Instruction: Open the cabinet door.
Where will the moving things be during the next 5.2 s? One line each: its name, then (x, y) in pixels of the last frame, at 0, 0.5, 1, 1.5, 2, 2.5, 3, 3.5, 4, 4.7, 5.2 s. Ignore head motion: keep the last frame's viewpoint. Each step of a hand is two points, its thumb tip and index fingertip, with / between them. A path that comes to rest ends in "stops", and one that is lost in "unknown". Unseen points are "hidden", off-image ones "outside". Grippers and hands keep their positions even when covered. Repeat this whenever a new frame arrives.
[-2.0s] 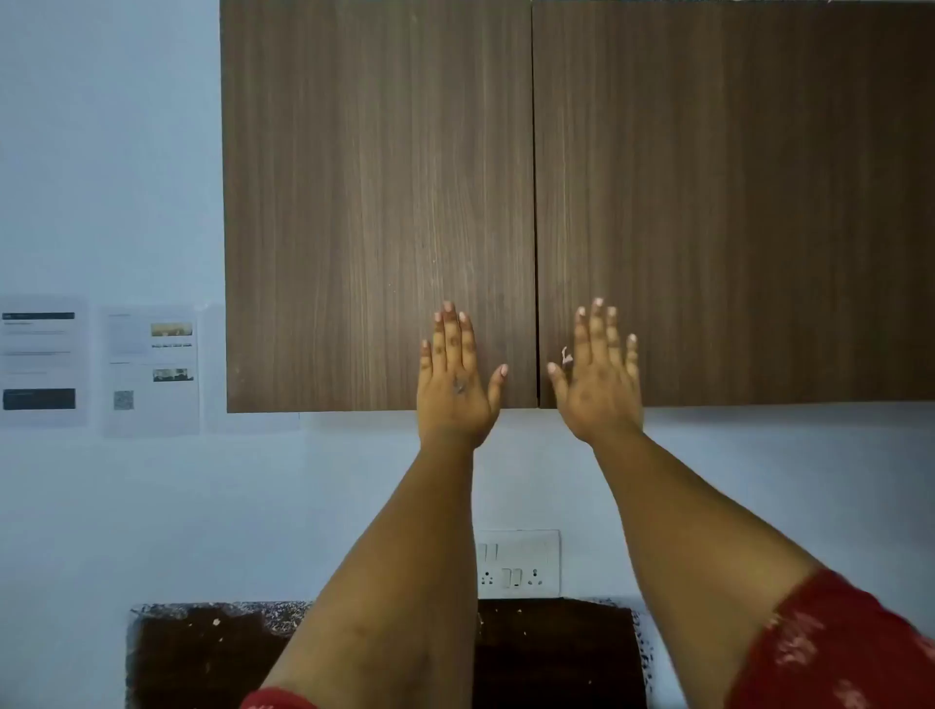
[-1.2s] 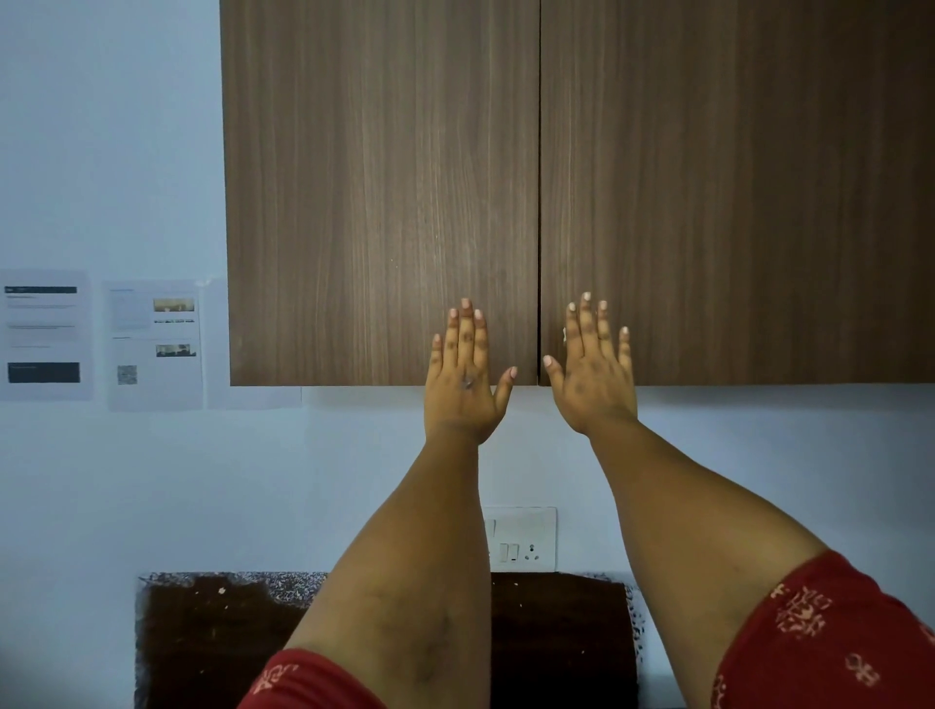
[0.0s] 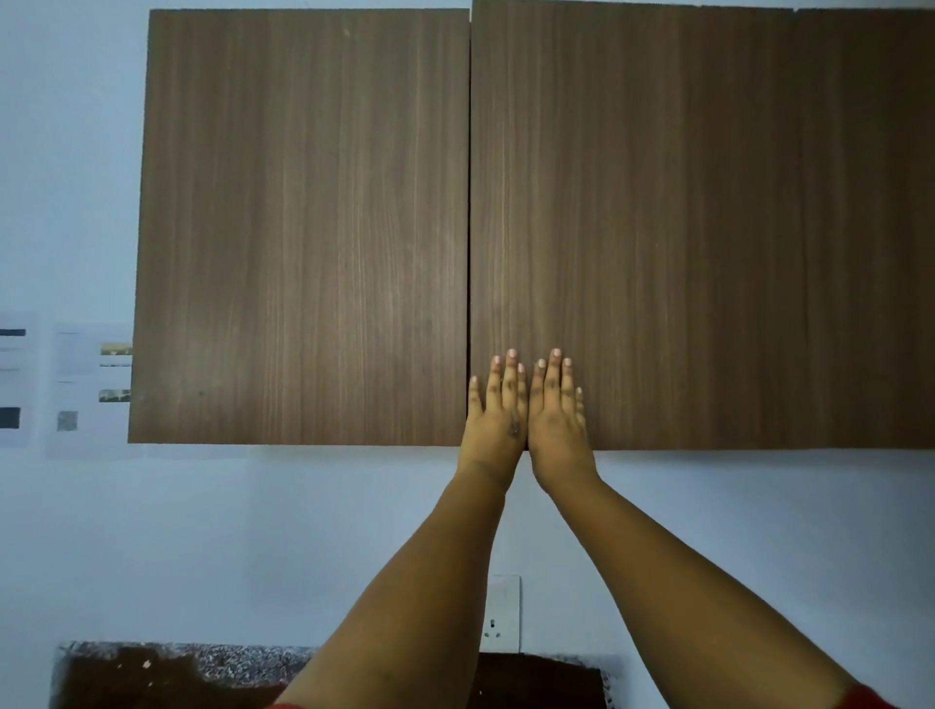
wood-grain cabinet door: (637, 227) (660, 208) (773, 158) outside outside outside outside stops
wood-grain cabinet door: (304, 227) (304, 227) (304, 227) (304, 227) (304, 227) (304, 227) (304, 227) (304, 227) (296, 258) (250, 236) (25, 160)
left hand: (514, 428)/(521, 361) (567, 459)/(578, 384) (805, 514)/(810, 475) outside outside outside outside/(885, 423) (420, 489)/(405, 399) (419, 445)/(401, 368) (434, 487)/(362, 386) (107, 537)/(92, 410)
right hand: (532, 431)/(553, 358) (562, 443)/(598, 375) (754, 496)/(801, 406) outside outside outside outside (460, 447)/(514, 401) (440, 384)/(463, 377) (402, 395)/(431, 394) (1, 426)/(120, 409)

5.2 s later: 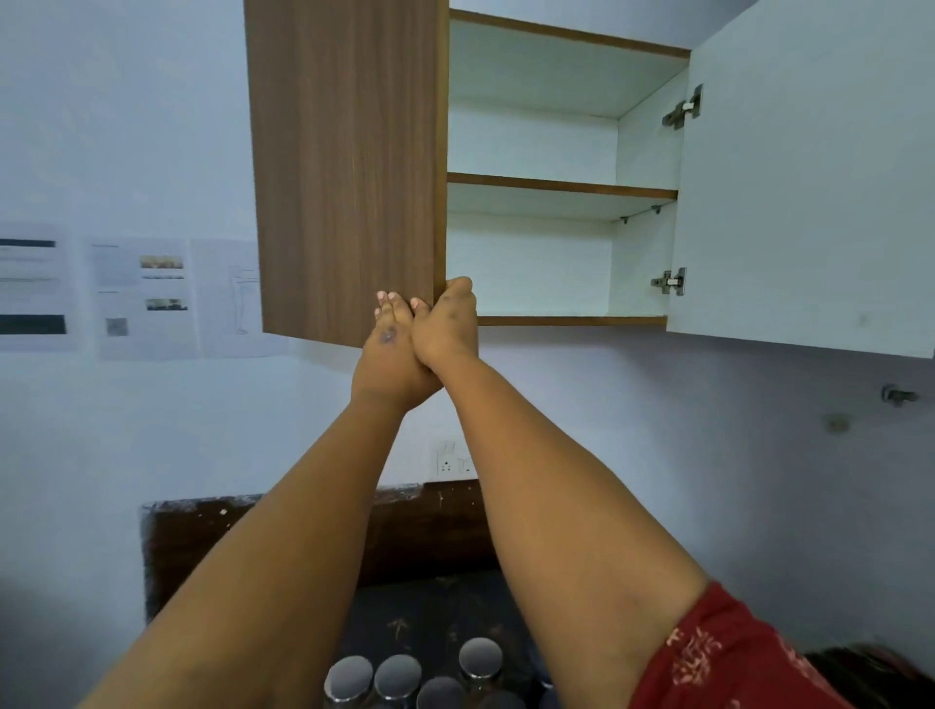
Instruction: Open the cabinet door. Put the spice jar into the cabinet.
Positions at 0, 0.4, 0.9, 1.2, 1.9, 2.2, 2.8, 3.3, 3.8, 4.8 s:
wood-grain cabinet door: (351, 161) (299, 134) (211, 96) (182, 102) (132, 198) stops
jar of red chilli powder: (504, 702) (504, 702) (504, 702) (504, 702) (504, 702) (504, 702) (504, 702) outside (499, 683) (486, 632)
left hand: (444, 340)/(410, 292) (342, 347)/(332, 331) unknown
right hand: (410, 295)/(440, 290) (320, 300)/(352, 283) (113, 304)/(147, 276) (35, 317)/(63, 295) (324, 523)/(330, 500) outside/(503, 694) outside/(523, 687) outside/(505, 688) (487, 609)/(495, 637) (473, 595)/(483, 609)

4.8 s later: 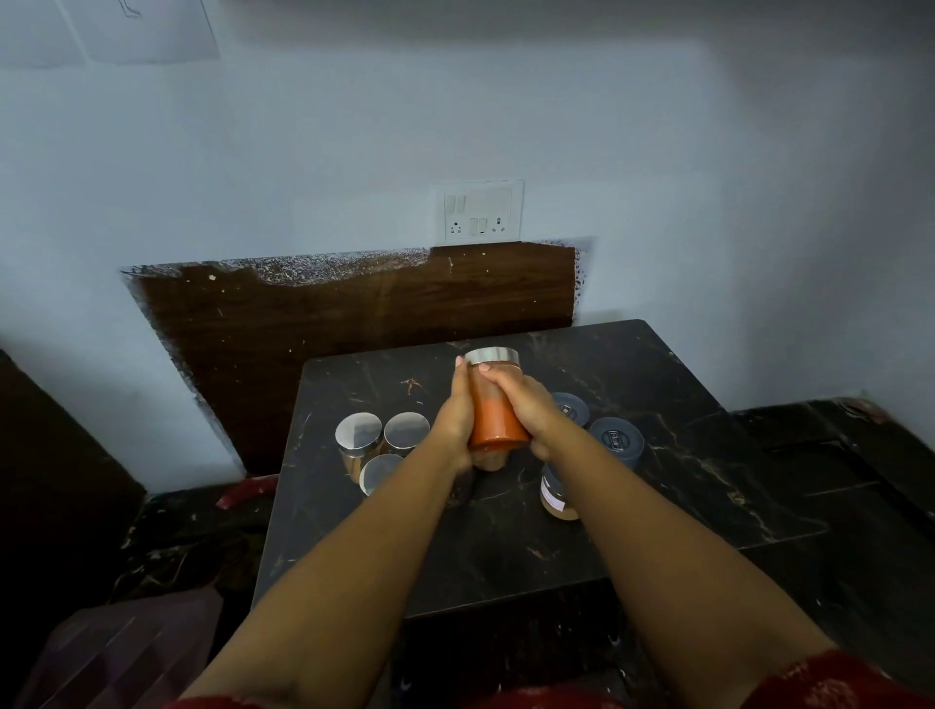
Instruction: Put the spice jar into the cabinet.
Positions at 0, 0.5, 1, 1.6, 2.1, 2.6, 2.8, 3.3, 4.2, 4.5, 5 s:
jar of red chilli powder: (497, 401) (496, 393) (506, 394) (507, 387) (464, 350) (353, 74) outside outside outside stops
left hand: (471, 353)/(486, 389) (467, 355)/(483, 384) (485, 356)/(492, 378) (479, 358)/(500, 374) (430, 311)/(450, 337) (297, 10)/(337, 43) outside outside outside stops
right hand: (481, 368)/(494, 379) (490, 358)/(496, 369) (518, 351)/(498, 368) (526, 342)/(503, 366) (439, 365)/(466, 329) (323, 93)/(387, 53) outside outside outside outside outside

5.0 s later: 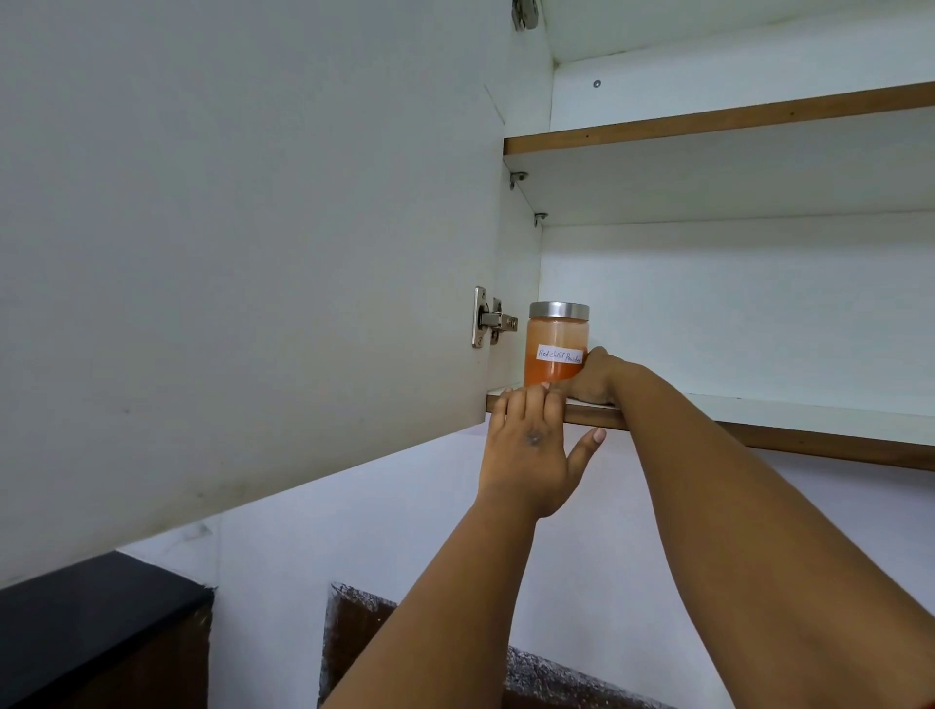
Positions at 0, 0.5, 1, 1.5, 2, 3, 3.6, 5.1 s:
glass jar of cloves: outside outside outside outside outside hidden hidden (734, 684)
left hand: (596, 421)/(557, 398) (615, 468)/(557, 388) (611, 515)/(557, 419) outside outside unknown
right hand: (540, 385)/(563, 366) (545, 387)/(579, 359) (596, 425)/(609, 392) outside outside unknown

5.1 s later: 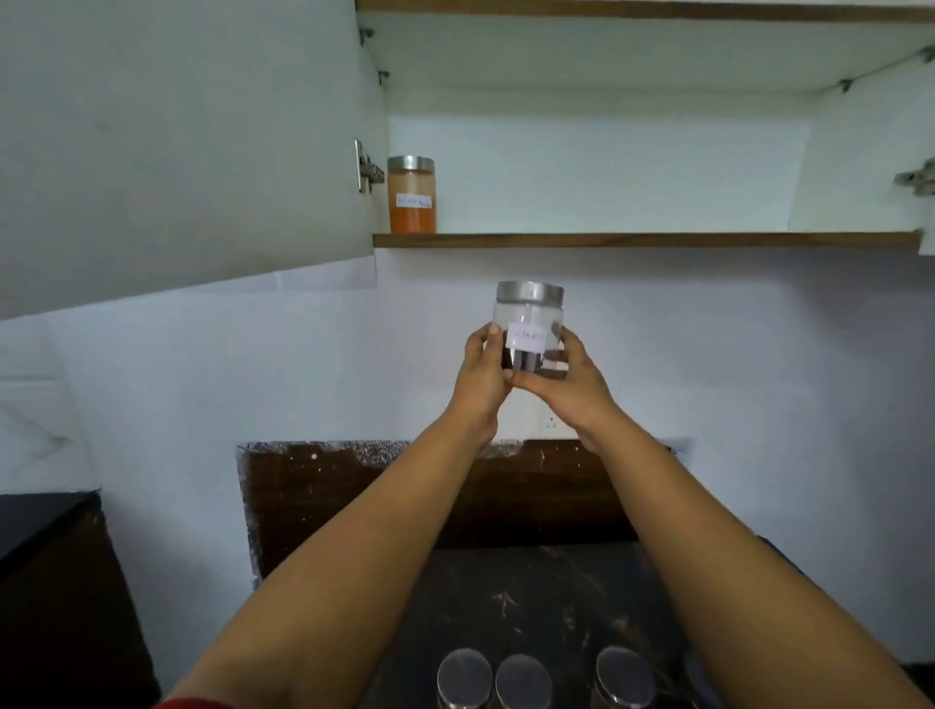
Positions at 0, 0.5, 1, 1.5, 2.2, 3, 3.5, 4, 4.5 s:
glass jar of cloves: (527, 330) (521, 166) (471, 194) stops
left hand: (496, 328)/(501, 326) (480, 200)/(460, 197) (460, 222)/(436, 230) (461, 223)/(436, 232) (459, 226)/(435, 231) (495, 385)/(464, 358) (489, 652)/(454, 622) outside/(447, 685) outside
right hand: (504, 370)/(550, 320) (506, 213)/(554, 148) (459, 228)/(496, 205) (460, 226)/(487, 208) (457, 229)/(493, 196) (528, 382)/(542, 357) (541, 696)/(554, 695) outside outside

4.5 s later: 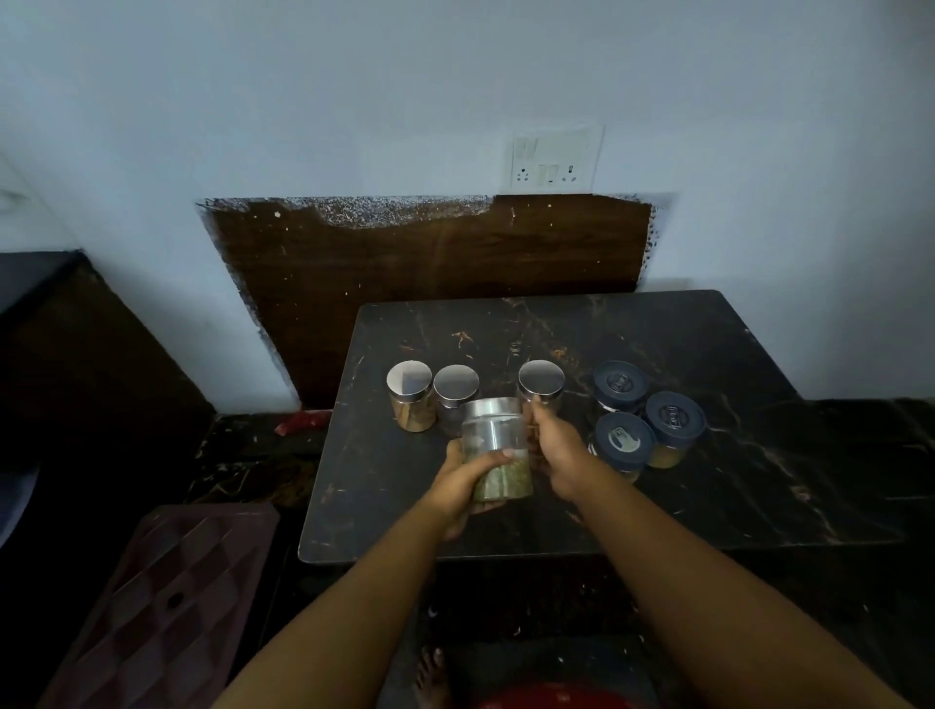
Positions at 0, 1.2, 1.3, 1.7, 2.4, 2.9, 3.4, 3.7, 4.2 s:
glass jar of green fennel seeds: (497, 450) (514, 442) (524, 441) (524, 428) (539, 412) (535, 331) (499, 74) outside outside
left hand: (513, 452)/(490, 443) (504, 431)/(496, 441) (514, 429)/(509, 437) (492, 425)/(528, 429) (512, 404)/(512, 406) (514, 344)/(516, 342) (494, 104)/(465, 67) outside outside
right hand: (533, 395)/(509, 418) (517, 410)/(487, 432) (524, 410)/(491, 429) (551, 408)/(519, 414) (539, 427)/(526, 409) (524, 365)/(560, 322) (489, 112)/(534, 68) outside outside

